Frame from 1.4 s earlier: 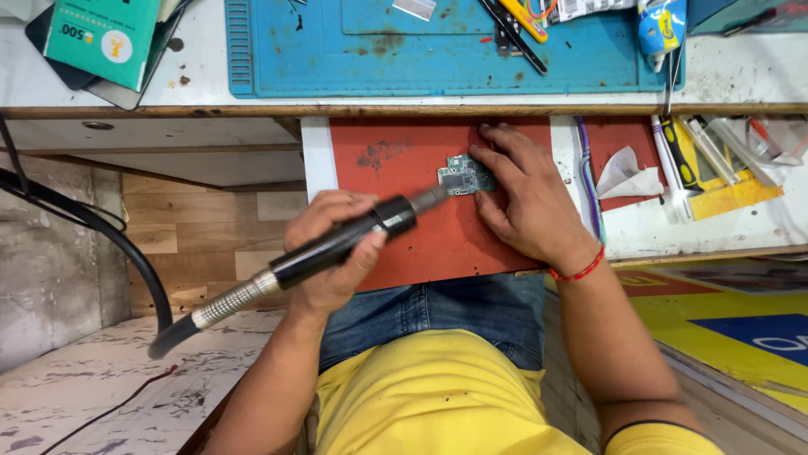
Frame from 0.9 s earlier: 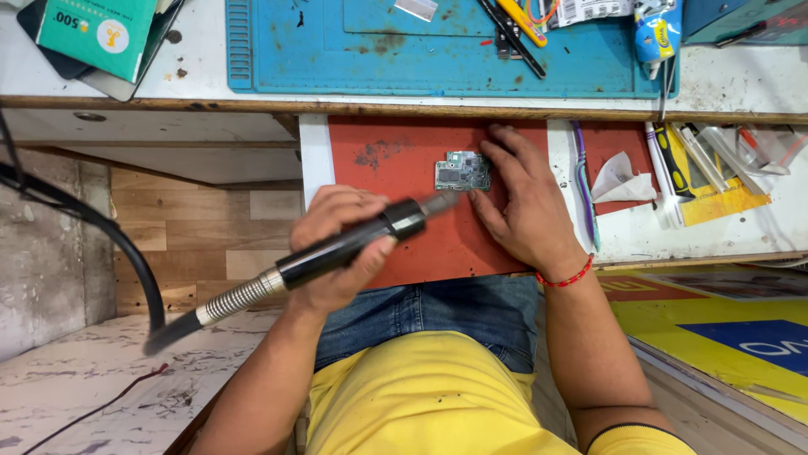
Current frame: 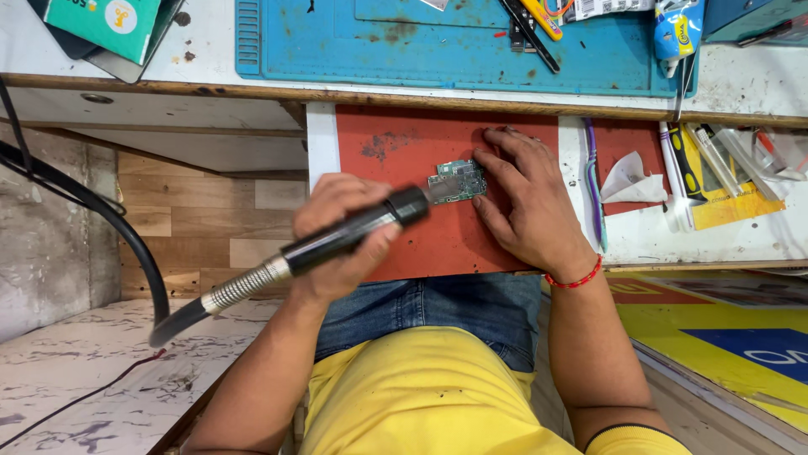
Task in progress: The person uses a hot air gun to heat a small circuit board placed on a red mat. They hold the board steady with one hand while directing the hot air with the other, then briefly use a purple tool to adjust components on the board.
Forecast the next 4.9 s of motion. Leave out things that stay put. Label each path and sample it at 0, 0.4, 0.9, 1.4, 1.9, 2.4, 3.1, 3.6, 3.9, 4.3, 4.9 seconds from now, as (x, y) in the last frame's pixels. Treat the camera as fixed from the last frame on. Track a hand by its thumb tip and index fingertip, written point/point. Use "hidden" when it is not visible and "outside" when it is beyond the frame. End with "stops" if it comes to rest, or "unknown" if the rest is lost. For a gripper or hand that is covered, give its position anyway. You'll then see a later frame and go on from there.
black hot air gun: (353, 233) (350, 232) (360, 242) (338, 239) (385, 229) outside hidden hidden hidden hidden hidden
purple toothbrush: (593, 183) (593, 183) (593, 183) (593, 183) (593, 183) (593, 183) (578, 165) (523, 192) (501, 199) (512, 185) (495, 197)
left hand: (397, 233)/(386, 201) (394, 226)/(377, 199) (401, 238)/(389, 211) (380, 225)/(369, 208) (350, 252)/(350, 232) outside (345, 142)/(336, 137) (446, 203)/(436, 164) (445, 200)/(434, 166) (443, 199)/(431, 167) (451, 198)/(434, 162)
right hand: (479, 202)/(478, 151) (478, 200)/(479, 151) (478, 199)/(480, 153) (477, 199)/(482, 148) (430, 228)/(424, 183) (447, 250)/(476, 211) (590, 177)/(614, 158) (536, 216)/(529, 192) (524, 233)/(494, 190) (528, 212)/(507, 171) (499, 221)/(492, 196)

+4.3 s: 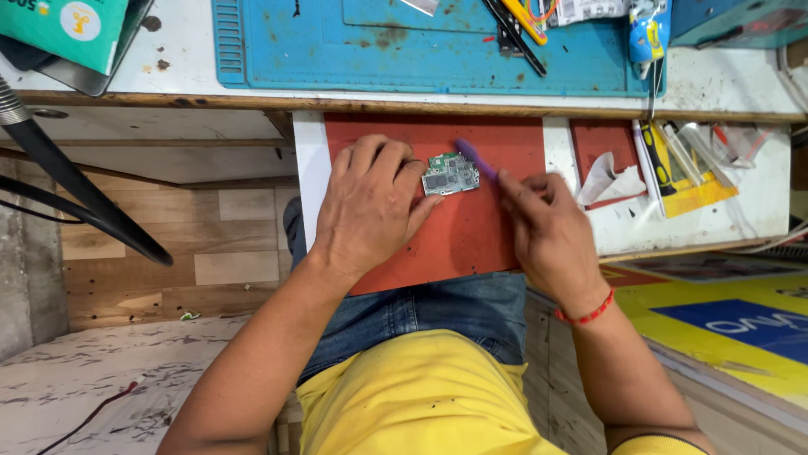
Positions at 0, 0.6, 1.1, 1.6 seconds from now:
purple toothbrush: (501, 185) (485, 197) (496, 202) (495, 207)
right hand: (520, 211)/(499, 172) (493, 221)/(485, 196) (509, 215)/(485, 183) (503, 223)/(488, 198)

